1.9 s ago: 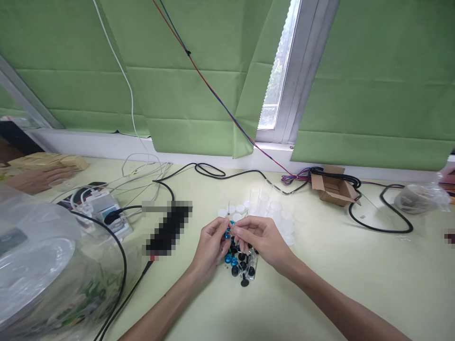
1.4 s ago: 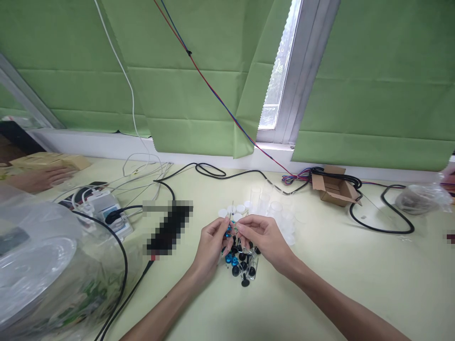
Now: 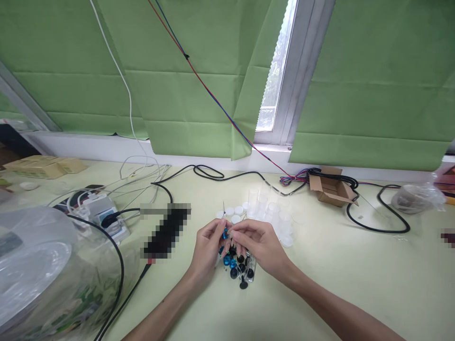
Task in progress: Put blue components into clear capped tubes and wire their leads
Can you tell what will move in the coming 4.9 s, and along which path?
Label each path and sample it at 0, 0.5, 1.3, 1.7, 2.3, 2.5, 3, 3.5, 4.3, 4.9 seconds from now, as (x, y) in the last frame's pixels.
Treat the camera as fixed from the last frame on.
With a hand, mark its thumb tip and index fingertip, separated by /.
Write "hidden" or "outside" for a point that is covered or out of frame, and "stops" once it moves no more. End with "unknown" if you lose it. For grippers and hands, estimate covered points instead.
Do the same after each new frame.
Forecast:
blue component with wire leads: (225, 234) (225, 236) (223, 234) (225, 235) (226, 234) (226, 233) (229, 227) (232, 230) (246, 244) (244, 242)
small metal hex key: hidden hidden hidden hidden (237, 226) (238, 225) (242, 222) (244, 226) (258, 246) (256, 244)
left hand: (227, 219)/(232, 229) (227, 219)/(232, 234) (225, 218)/(233, 229) (225, 220)/(232, 231) (227, 220)/(233, 230) (227, 220)/(235, 229) (232, 225)/(237, 219) (237, 231)/(241, 228) (252, 247)/(252, 254) (251, 245)/(250, 251)
right hand: (232, 232)/(227, 235) (231, 235)/(227, 235) (230, 237)/(226, 240) (229, 242)/(226, 246) (234, 230)/(233, 245) (236, 227)/(234, 243) (245, 216)/(240, 227) (250, 214)/(246, 224) (266, 240)/(262, 245) (264, 247)/(260, 244)

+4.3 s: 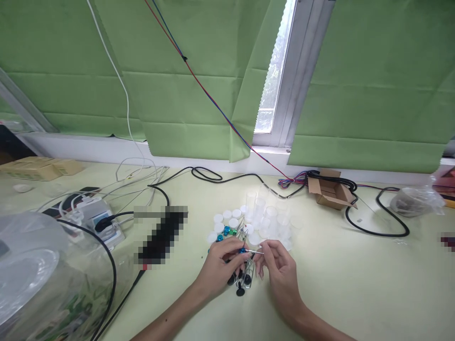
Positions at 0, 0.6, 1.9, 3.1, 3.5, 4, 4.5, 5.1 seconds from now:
left hand: (249, 253)/(249, 261) (248, 251)/(247, 257) (248, 252)/(250, 256) (248, 247)/(246, 249) (249, 251)/(250, 251) (251, 254)/(252, 259) (250, 251)/(250, 254) (250, 253)/(251, 253)
right hand: (263, 245)/(260, 251) (261, 253)/(258, 250) (261, 252)/(259, 263) (261, 255)/(255, 250) (262, 254)/(257, 258) (264, 251)/(264, 267) (263, 253)/(259, 246) (263, 253)/(259, 249)

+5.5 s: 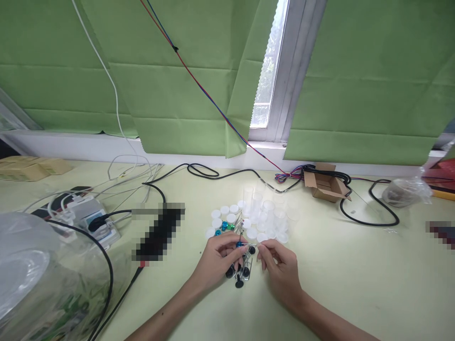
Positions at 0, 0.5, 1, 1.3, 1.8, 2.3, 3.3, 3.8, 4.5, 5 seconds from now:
left hand: (249, 247)/(249, 247) (248, 247)/(248, 253) (245, 241)/(244, 245) (246, 243)/(245, 247) (249, 247)/(250, 249) (252, 252)/(252, 257) (250, 246)/(248, 249) stops
right hand: (261, 245)/(258, 255) (261, 247)/(260, 263) (258, 251)/(252, 242) (259, 249)/(253, 244) (262, 249)/(255, 252) (264, 245)/(262, 263) (262, 247)/(257, 243) (261, 245)/(259, 258) (257, 251)/(254, 242) (259, 249)/(252, 248)

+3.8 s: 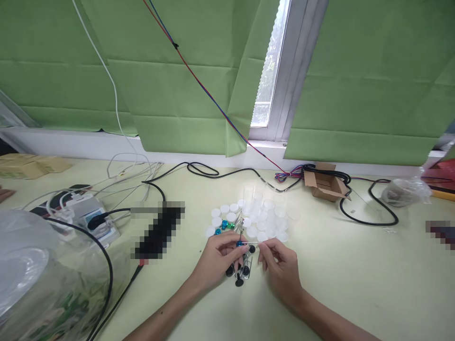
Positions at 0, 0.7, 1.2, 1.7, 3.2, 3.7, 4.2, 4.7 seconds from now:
right hand: (261, 244)/(260, 256) (257, 249)/(254, 241) (259, 248)/(252, 247) (261, 244)/(261, 259) (261, 244)/(259, 256) (260, 246)/(259, 260) (256, 250)/(251, 243) (259, 247)/(254, 254)

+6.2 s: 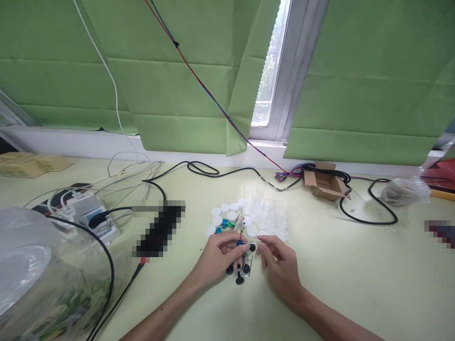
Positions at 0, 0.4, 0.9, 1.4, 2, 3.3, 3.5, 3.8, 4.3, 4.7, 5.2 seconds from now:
blue component with wire leads: (240, 242) (240, 244) (238, 241) (237, 239) (239, 242) (234, 233) (231, 236) (231, 234) (230, 233) (232, 233) (230, 229)
left hand: (250, 245)/(249, 247) (249, 245)/(248, 249) (249, 242)/(248, 248) (248, 241)/(246, 247) (250, 243)/(247, 246) (241, 234)/(242, 239) (235, 226)/(236, 227) (234, 225)/(232, 227) (234, 226)/(232, 227) (235, 226)/(232, 223) (230, 223)/(229, 218)
right hand: (261, 244)/(257, 243) (261, 244)/(260, 260) (259, 247)/(255, 245) (257, 249)/(252, 242) (259, 247)/(253, 249) (266, 243)/(259, 250) (261, 244)/(256, 248) (259, 245)/(256, 252) (256, 250)/(255, 249) (255, 248)/(252, 249) (260, 244)/(254, 243)

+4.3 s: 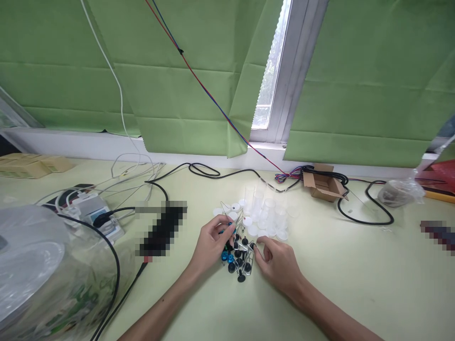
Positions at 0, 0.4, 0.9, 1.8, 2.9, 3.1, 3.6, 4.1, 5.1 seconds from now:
blue component with wire leads: (232, 232) (234, 232) (232, 228) (228, 221) (234, 224) (235, 225) (229, 225) stops
black round component cap: (253, 246) (256, 246) (257, 239) (238, 220) (240, 224) stops
left hand: (236, 225)/(234, 226) (237, 225)/(234, 223) (232, 221)/(231, 218) (228, 217)/(231, 217) (232, 222)/(235, 220) (233, 223)/(235, 220) (236, 227)/(235, 224) (239, 230)/(241, 225) (236, 227)/(236, 224)
right hand: (257, 249)/(256, 247) (256, 247)/(253, 248) (261, 242)/(255, 242) (238, 225)/(233, 221) (242, 228)/(238, 227) (242, 228)/(239, 226) (242, 229)/(240, 225) (243, 225)/(241, 228) (239, 229)/(239, 226)

